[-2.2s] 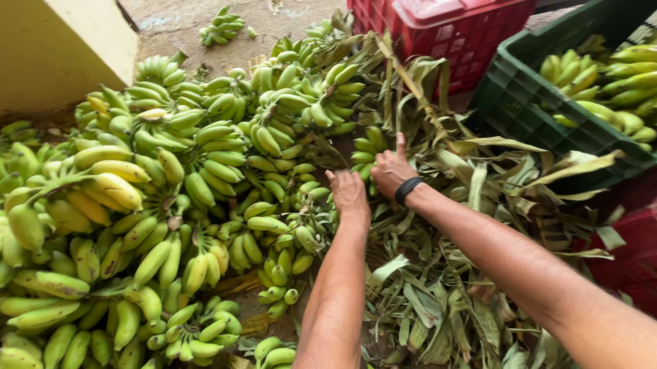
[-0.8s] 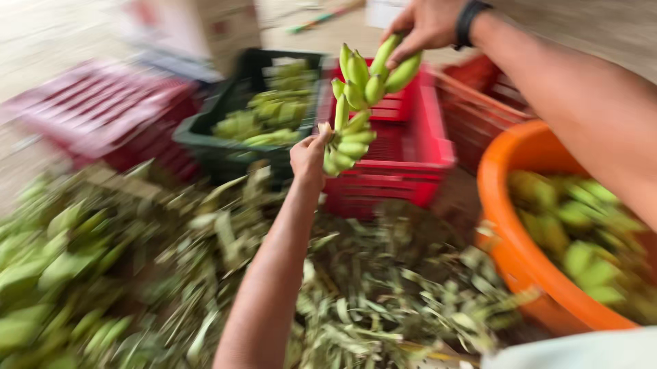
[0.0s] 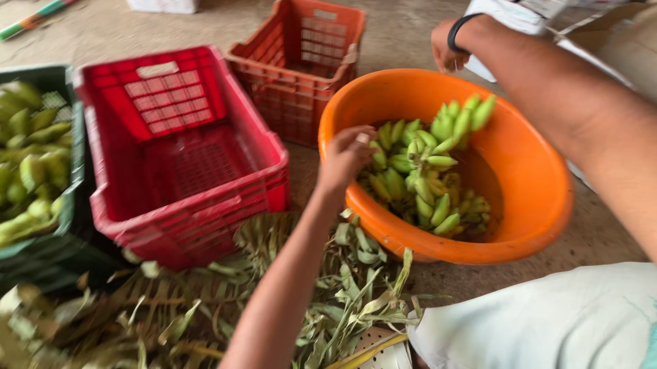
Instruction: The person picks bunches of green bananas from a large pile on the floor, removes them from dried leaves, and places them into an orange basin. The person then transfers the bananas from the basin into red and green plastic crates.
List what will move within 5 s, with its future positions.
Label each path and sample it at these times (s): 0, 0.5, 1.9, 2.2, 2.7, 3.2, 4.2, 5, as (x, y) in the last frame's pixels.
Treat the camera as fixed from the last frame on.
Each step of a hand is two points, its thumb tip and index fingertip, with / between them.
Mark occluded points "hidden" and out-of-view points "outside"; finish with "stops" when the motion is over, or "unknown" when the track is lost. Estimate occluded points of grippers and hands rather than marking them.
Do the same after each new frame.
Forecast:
bunch of short green bananas: hidden hidden outside outside outside outside outside (393, 83)
fan-shaped green banana bunch: hidden hidden hidden hidden hidden outside outside (354, 115)
left hand: (363, 135)/(371, 129) outside outside outside outside outside outside (375, 127)/(362, 109)
right hand: (447, 70)/(445, 70) (71, 95)/(84, 91) outside outside outside unknown

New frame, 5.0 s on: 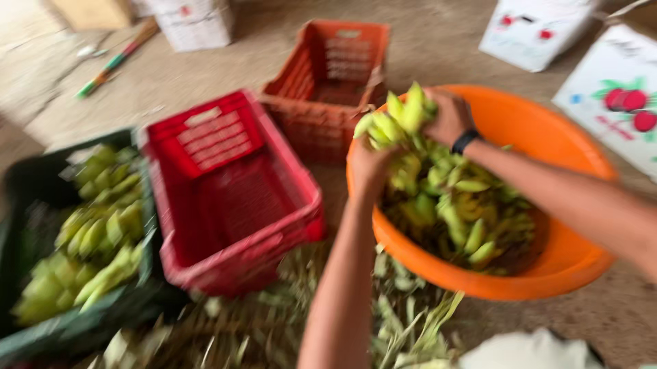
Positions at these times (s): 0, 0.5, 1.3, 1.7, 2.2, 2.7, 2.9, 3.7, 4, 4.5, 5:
bunch of short green bananas: (416, 111) (499, 193) (506, 216) (502, 212) (514, 209) (503, 211) (505, 217) (506, 206) stops
fan-shaped green banana bunch: (380, 131) (445, 206) (438, 207) (438, 207) (438, 207) (440, 190) (447, 199) (451, 205) stops
yellowish banana bunch: hidden (377, 182) (377, 182) (377, 182) (377, 182) (377, 182) (377, 182) (385, 184) stops
left hand: (401, 150)/(387, 133) (438, 176)/(425, 160) (431, 198)/(438, 180) (433, 194)/(436, 173) (445, 192)/(442, 174) (436, 195)/(425, 188) (437, 201)/(428, 196) (385, 174)/(385, 166) (383, 173)/(389, 166) (377, 173)/(381, 165) (378, 173)/(381, 167)
right hand: (411, 117)/(418, 93) (529, 195)/(530, 180) (534, 218)/(534, 216) (513, 235)/(523, 221) (513, 267)/(525, 229) (507, 269)/(525, 260) (511, 273)/(526, 264) (407, 164)/(403, 161) (390, 180)/(394, 157) (415, 201)/(414, 203) (397, 175)/(393, 158)

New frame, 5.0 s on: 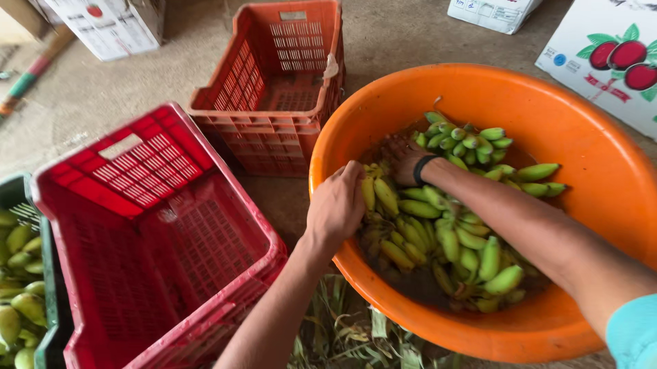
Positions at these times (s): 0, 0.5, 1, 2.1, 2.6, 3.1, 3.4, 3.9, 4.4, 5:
large green banana bunch: hidden hidden hidden (409, 118) (418, 140) (424, 138) (427, 136) (434, 133) (397, 157) (112, 193)
yellowish banana bunch: (377, 193) (376, 197) (356, 189) hidden hidden (375, 194) stops
left hand: (359, 186)/(362, 176) (390, 156)/(386, 153) (392, 170)/(387, 168) (404, 131)/(398, 132) (423, 114)/(435, 103) (372, 137)/(368, 121) (371, 115)/(374, 111) (409, 139)/(391, 100) (397, 140)/(387, 122) (74, 195)/(71, 205)
right hand: (387, 170)/(379, 149) (400, 149)/(396, 140) (397, 165)/(396, 162) (427, 113)/(441, 115) (420, 124)/(410, 103) (379, 154)/(376, 145) (397, 167)/(396, 164) (446, 118)/(431, 106) (411, 117)/(394, 112) (415, 165)/(419, 156)

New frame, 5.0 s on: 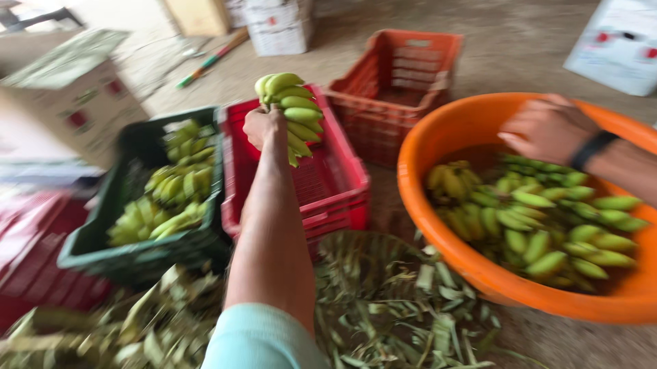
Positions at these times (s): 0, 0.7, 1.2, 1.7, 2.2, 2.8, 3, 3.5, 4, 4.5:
fan-shaped green banana bunch: (518, 209) (518, 209) (518, 209) (518, 209) (518, 209) (518, 209) (528, 206) (536, 164) (493, 148) hidden
large green banana bunch: (289, 113) (164, 193) (149, 169) (149, 169) (149, 169) hidden hidden hidden hidden hidden
left hand: (274, 105)/(267, 112) (151, 201)/(153, 206) (117, 146)/(121, 131) (186, 132)/(208, 111) (273, 99)/(304, 89) (458, 150)/(455, 145) (483, 156)/(484, 150) (458, 140)/(463, 131) (458, 148)/(468, 135) (464, 164)/(463, 157)
right hand: (505, 138)/(509, 136) (484, 169)/(483, 165) (444, 196)/(438, 189) (411, 237)/(395, 224) (446, 134)/(449, 95) (510, 192)/(505, 170) (511, 199)/(505, 184) (544, 156)/(546, 146) (490, 133)/(496, 129) (468, 156)/(466, 153)

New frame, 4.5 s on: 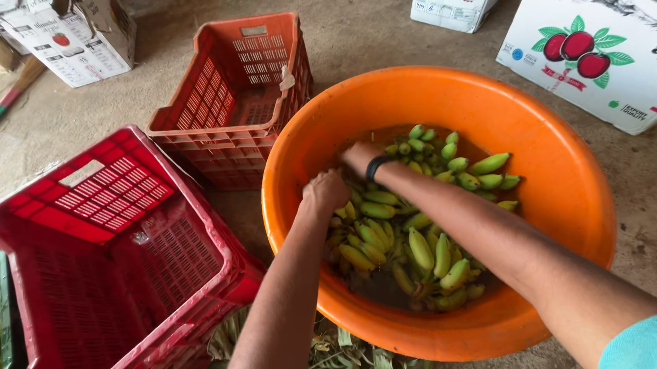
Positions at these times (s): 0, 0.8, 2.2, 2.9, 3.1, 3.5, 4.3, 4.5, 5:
yellowish banana bunch: (344, 208) (349, 208) hidden hidden (356, 179) (331, 171) (235, 200) (161, 196) outside
left hand: (340, 186)/(339, 174) (337, 191)/(332, 185) (359, 183)/(349, 153) (348, 170)/(346, 169) (344, 171)/(339, 166) (320, 157)/(313, 146) (233, 185)/(217, 155) (160, 183)/(156, 171) outside
right hand: (347, 163)/(343, 159) (350, 166)/(349, 152) (388, 172)/(378, 161) (376, 163)/(367, 153) (378, 159)/(376, 139) (358, 155)/(363, 142) (246, 171)/(226, 143) (218, 158)/(217, 135) (285, 184)/(295, 170)

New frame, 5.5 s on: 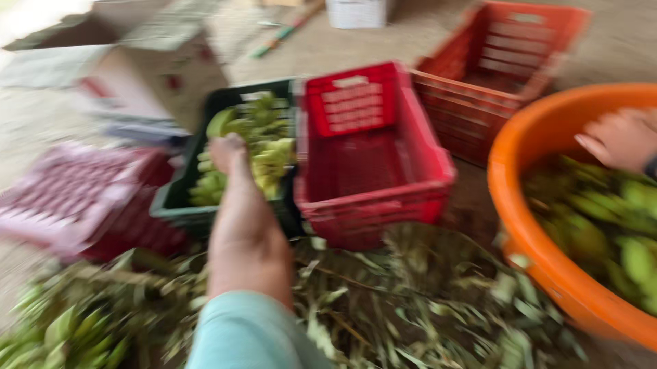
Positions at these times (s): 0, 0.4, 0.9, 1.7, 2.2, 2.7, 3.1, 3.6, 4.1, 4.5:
fan-shaped green banana bunch: hidden hidden hidden hidden hidden (637, 158) (584, 123) (397, 112) (212, 135) (184, 175)
left hand: (229, 137)/(228, 140) (367, 96)/(375, 83) (582, 157)/(569, 152) (556, 195)/(557, 180) (553, 200)/(558, 173) (626, 144)/(604, 122) (563, 102)/(558, 108) (379, 104)/(384, 105) (192, 142)/(200, 142) (165, 179)/(177, 183)

